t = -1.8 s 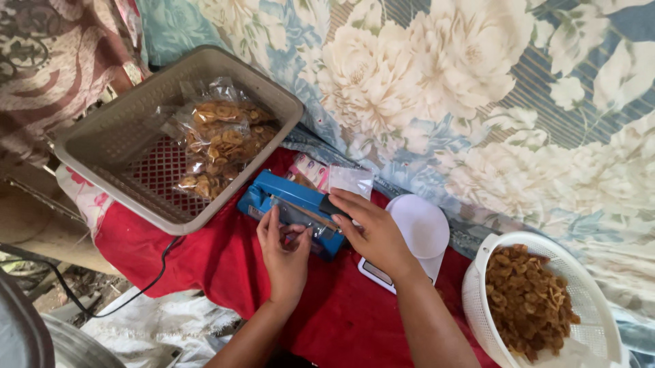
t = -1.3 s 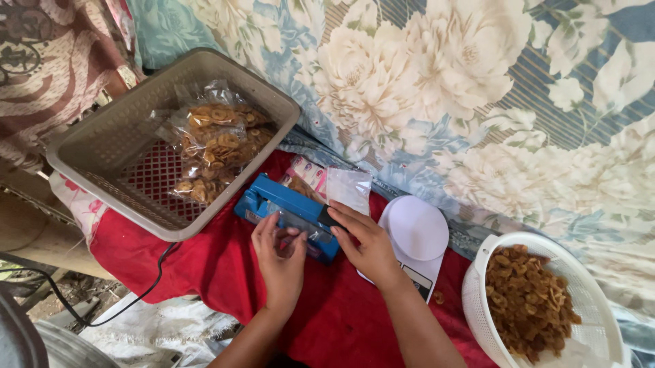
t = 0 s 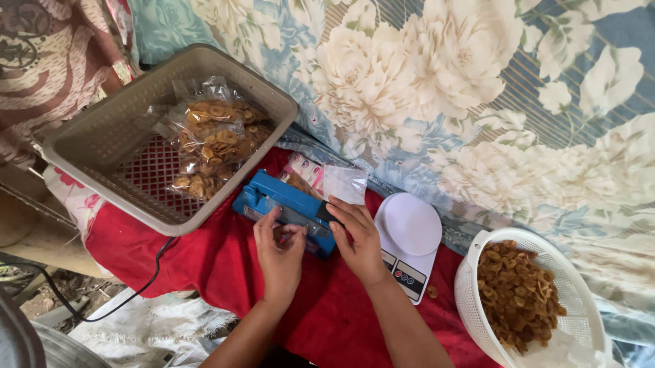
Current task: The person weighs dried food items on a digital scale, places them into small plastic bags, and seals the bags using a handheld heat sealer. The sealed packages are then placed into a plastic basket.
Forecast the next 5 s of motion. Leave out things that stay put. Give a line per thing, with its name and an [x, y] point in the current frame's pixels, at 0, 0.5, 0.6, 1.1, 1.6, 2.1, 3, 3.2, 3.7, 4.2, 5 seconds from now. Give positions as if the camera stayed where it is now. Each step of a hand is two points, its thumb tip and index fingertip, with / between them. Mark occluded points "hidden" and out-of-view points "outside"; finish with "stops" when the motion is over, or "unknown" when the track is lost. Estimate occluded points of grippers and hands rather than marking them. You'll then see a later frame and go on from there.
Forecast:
clear bag of dried chips: [292, 204] [291, 213] [291, 214] [292, 213] [292, 210] [294, 209] [296, 207] [296, 207] [300, 221] [405, 269] [405, 278]
left hand: [304, 230]/[280, 207] [304, 231]/[282, 207] [306, 231]/[283, 207] [306, 231]/[284, 208] [305, 231]/[279, 213] [297, 227]/[301, 233] [308, 225]/[311, 233] [307, 225]/[310, 232] [315, 229]/[318, 233] [424, 250]/[422, 249] [398, 266]/[404, 257]
right hand: [330, 224]/[328, 206] [332, 216]/[327, 196] [329, 210]/[324, 190] [326, 217]/[320, 195] [325, 229]/[320, 208] [327, 227]/[324, 211] [328, 227]/[325, 210] [327, 226]/[324, 210] [330, 223]/[328, 196] [396, 266]/[391, 260] [407, 270]/[395, 255]

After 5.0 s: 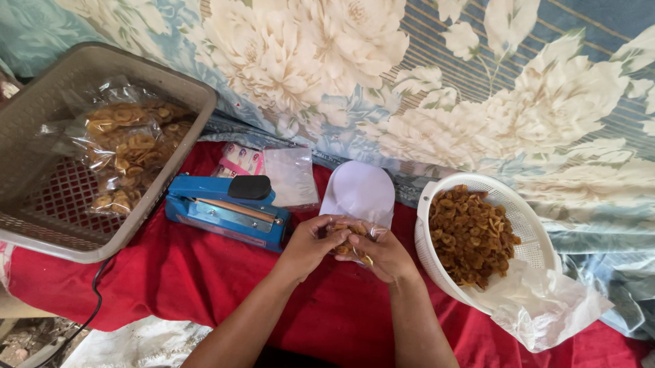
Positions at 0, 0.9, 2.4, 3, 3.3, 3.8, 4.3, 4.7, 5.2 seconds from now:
blue heat sealer: [227, 212] [227, 212] [227, 212] [212, 208] stops
clear bag of dried chips: [354, 243] [246, 213] [220, 215] [217, 202] stops
left hand: [345, 234]/[349, 223] [238, 237]/[239, 218] [234, 227]/[198, 207] [233, 228]/[195, 208] [234, 228]/[196, 208] [234, 229]/[196, 209] [225, 229]/[201, 218] [232, 226]/[217, 218] [227, 225]/[218, 217]
right hand: [352, 236]/[340, 223] [262, 194]/[245, 180] [266, 218]/[251, 194] [250, 216]/[236, 194] [252, 218]/[238, 196] [257, 220]/[244, 199] [255, 218]/[244, 202] stops

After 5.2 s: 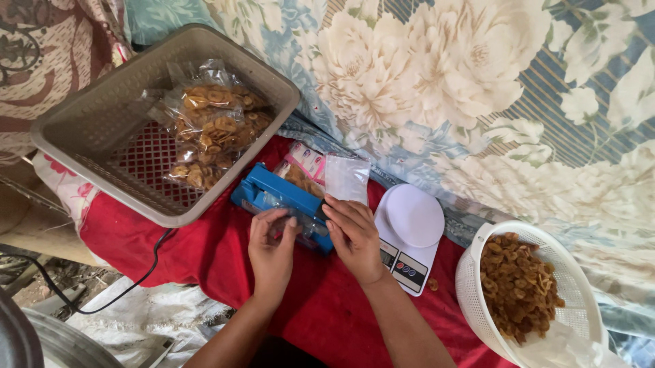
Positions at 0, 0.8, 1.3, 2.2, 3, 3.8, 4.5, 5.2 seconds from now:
clear bag of dried chips: [296, 197] [297, 197] [384, 245] [406, 259] [287, 129] [265, 111] stops
small clear plastic bag: hidden hidden hidden hidden hidden [361, 186] [371, 186] [469, 225]
left hand: [293, 222]/[287, 212] [300, 219]/[304, 229] [398, 240]/[396, 251] [420, 251]/[426, 247] [286, 110]/[288, 103] [387, 200]/[393, 165] [454, 261]/[470, 232] [437, 190]/[441, 189]
right hand: [327, 221]/[325, 207] [333, 224]/[330, 207] [392, 262]/[403, 218] [427, 259]/[417, 245] [418, 264]/[407, 246] [362, 225]/[358, 214] [348, 224]/[355, 199] [515, 243]/[518, 239]

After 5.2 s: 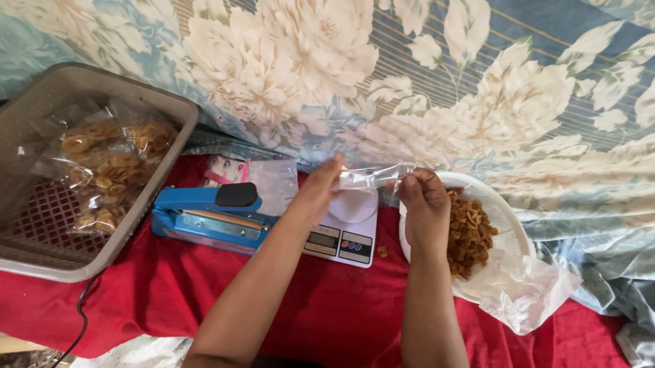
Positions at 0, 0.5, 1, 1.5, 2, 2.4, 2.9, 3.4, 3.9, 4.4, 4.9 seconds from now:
small clear plastic bag: [374, 178] [384, 184] [402, 194] [401, 199] [394, 193] [391, 206] [393, 202] [391, 211] [396, 210] [394, 202] [394, 209]
pinch of dried chips: hidden hidden hidden hidden hidden hidden hidden [439, 220] [403, 206] hidden hidden
left hand: [338, 157]/[347, 157] [372, 178]/[372, 180] [391, 190]/[395, 180] [395, 203]/[405, 193] [397, 209]/[395, 198] [398, 219]/[400, 202] [391, 215]/[397, 192] [388, 222]/[405, 197] [403, 223]/[408, 204] [388, 211]/[398, 190] [390, 217]/[400, 199]
right hand: [409, 179]/[411, 175] [395, 188]/[404, 182] [415, 194]/[420, 187] [447, 220]/[443, 211] [447, 222]/[445, 217] [404, 217]/[398, 210] [433, 234]/[434, 230] [445, 219]/[444, 214] [413, 211]/[411, 202] [437, 247]/[433, 237] [448, 225]/[441, 220]

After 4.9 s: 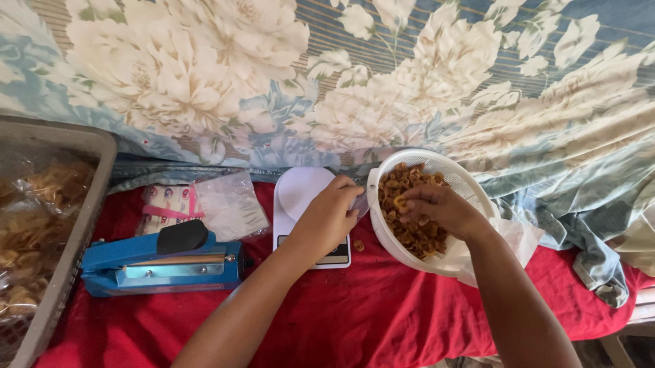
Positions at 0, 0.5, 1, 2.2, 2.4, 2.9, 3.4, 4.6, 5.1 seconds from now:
pinch of dried chips: [402, 204] [381, 203] hidden hidden hidden hidden hidden hidden hidden
left hand: [356, 212]/[362, 191] [361, 213]/[364, 194] [363, 207]/[362, 186] [357, 214]/[363, 189] [356, 214]/[363, 189] [357, 216]/[365, 190] [370, 218]/[371, 196] [361, 212]/[362, 189] [360, 215]/[366, 190]
right hand: [412, 203]/[405, 198] [395, 208]/[384, 196] [377, 192]/[370, 183] [418, 211]/[413, 207] [442, 197]/[434, 186] [410, 208]/[399, 200] [390, 204]/[383, 194] [401, 195]/[399, 193] [422, 213]/[420, 211]

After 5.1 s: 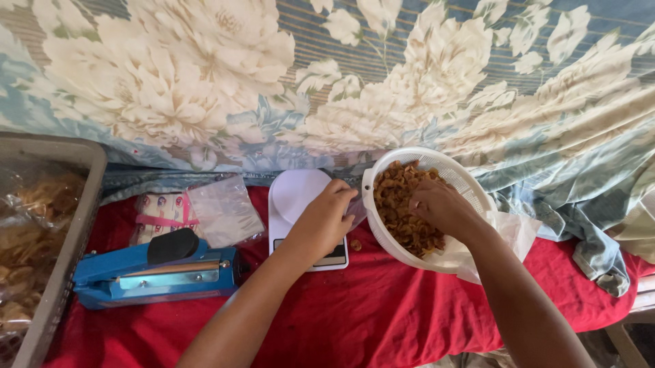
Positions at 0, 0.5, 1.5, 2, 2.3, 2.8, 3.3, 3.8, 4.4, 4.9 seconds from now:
left hand: [350, 217]/[355, 192] [355, 220]/[360, 196] [352, 219]/[357, 194] [360, 223]/[361, 202] [352, 217]/[356, 193] [349, 217]/[356, 192] [350, 217]/[354, 192] [349, 215]/[353, 193] [337, 212]/[351, 188] [338, 214]/[351, 192]
right hand: [414, 211]/[412, 209] [417, 204]/[415, 202] [427, 221]/[419, 219] [388, 205]/[383, 195] [383, 192]/[381, 179] [421, 196]/[409, 195] [379, 189]/[383, 177] [383, 189]/[387, 181] [401, 200]/[398, 191] [405, 198]/[401, 191]

